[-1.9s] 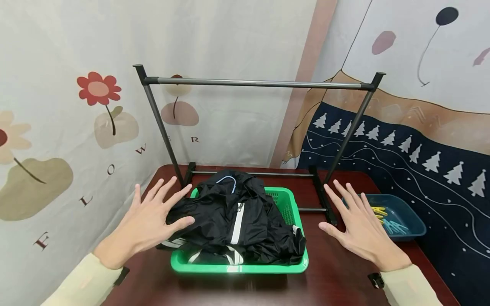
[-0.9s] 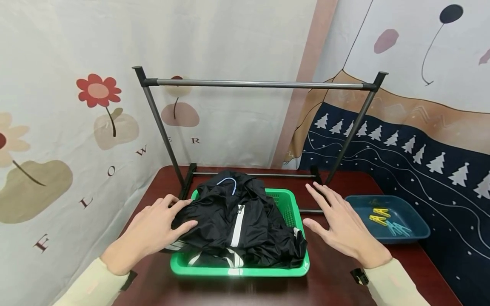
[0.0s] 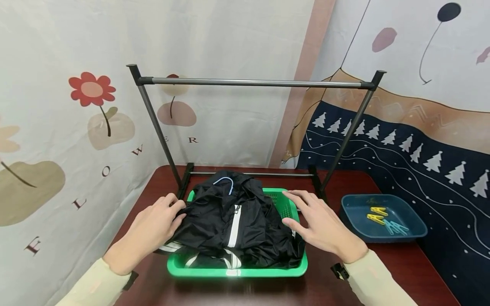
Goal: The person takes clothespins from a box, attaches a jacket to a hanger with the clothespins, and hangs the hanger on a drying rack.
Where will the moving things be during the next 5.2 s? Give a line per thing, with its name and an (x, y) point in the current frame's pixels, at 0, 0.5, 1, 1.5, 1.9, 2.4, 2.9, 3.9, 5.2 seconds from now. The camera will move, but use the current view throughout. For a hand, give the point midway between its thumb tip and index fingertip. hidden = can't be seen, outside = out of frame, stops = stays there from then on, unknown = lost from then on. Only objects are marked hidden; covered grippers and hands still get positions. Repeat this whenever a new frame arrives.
black jacket with white zipper: (231, 225) (231, 224) (232, 221) (235, 220) (236, 219) (236, 220) (236, 219) (237, 219) (239, 216)
light blue hanger: (232, 184) (231, 178) (232, 170) (233, 164) (234, 163) (245, 166) (245, 165) (250, 162) (272, 150)
left hand: (176, 215) (174, 212) (172, 206) (174, 203) (178, 200) (186, 200) (184, 199) (184, 192) (178, 183)
right hand: (277, 206) (264, 212) (260, 212) (264, 211) (264, 208) (262, 204) (264, 204) (269, 201) (283, 194)

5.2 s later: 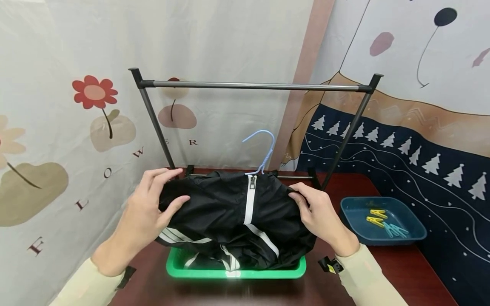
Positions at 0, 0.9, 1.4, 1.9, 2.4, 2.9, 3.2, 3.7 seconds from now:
light blue hanger: (270, 152) (271, 152) (264, 152) (261, 148) (255, 148) (247, 147) (244, 147) (242, 148)
left hand: (178, 184) (181, 180) (188, 191) (184, 187) (182, 187) (176, 187) (174, 188) (172, 190)
right hand: (282, 196) (282, 196) (280, 195) (280, 196) (293, 192) (317, 190) (332, 191) (345, 198)

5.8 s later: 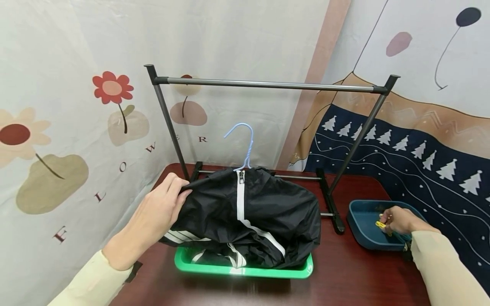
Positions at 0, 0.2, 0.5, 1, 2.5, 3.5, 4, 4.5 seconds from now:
yellow clothespin: hidden hidden hidden (383, 222) (377, 211) (365, 201) (358, 196) (351, 192)

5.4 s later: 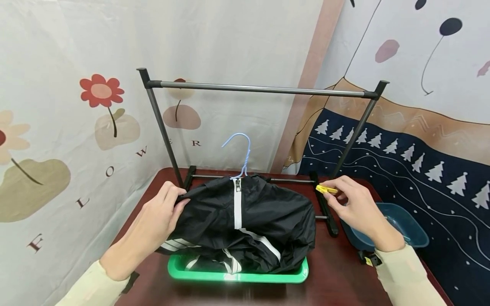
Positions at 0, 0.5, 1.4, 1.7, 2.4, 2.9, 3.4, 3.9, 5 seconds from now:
yellow clothespin: (325, 190) (317, 188) (300, 187) (292, 188) (281, 188) (273, 188) (265, 187) (257, 186) (244, 185)
right hand: (317, 192) (308, 191) (292, 191) (286, 191) (274, 191) (265, 191) (258, 188) (251, 189) (235, 188)

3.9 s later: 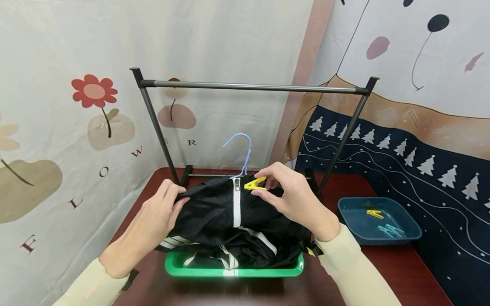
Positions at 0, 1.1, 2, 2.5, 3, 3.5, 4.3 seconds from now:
yellow clothespin: (254, 184) (242, 183) (227, 180) (221, 178) (214, 176) (209, 176) (202, 189)
right hand: (249, 187) (233, 186) (216, 184) (209, 183) (202, 181) (197, 181) (190, 186)

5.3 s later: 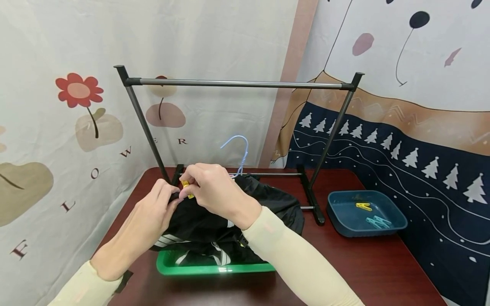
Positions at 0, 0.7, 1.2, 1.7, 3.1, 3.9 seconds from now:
light blue hanger: (245, 156) (244, 157) (245, 158) (244, 158) (236, 156) (230, 154)
yellow clothespin: (188, 188) (182, 187) (182, 189) (183, 189) (178, 190) (173, 189)
right hand: (174, 189) (167, 190) (168, 191) (172, 192) (219, 190) (246, 181)

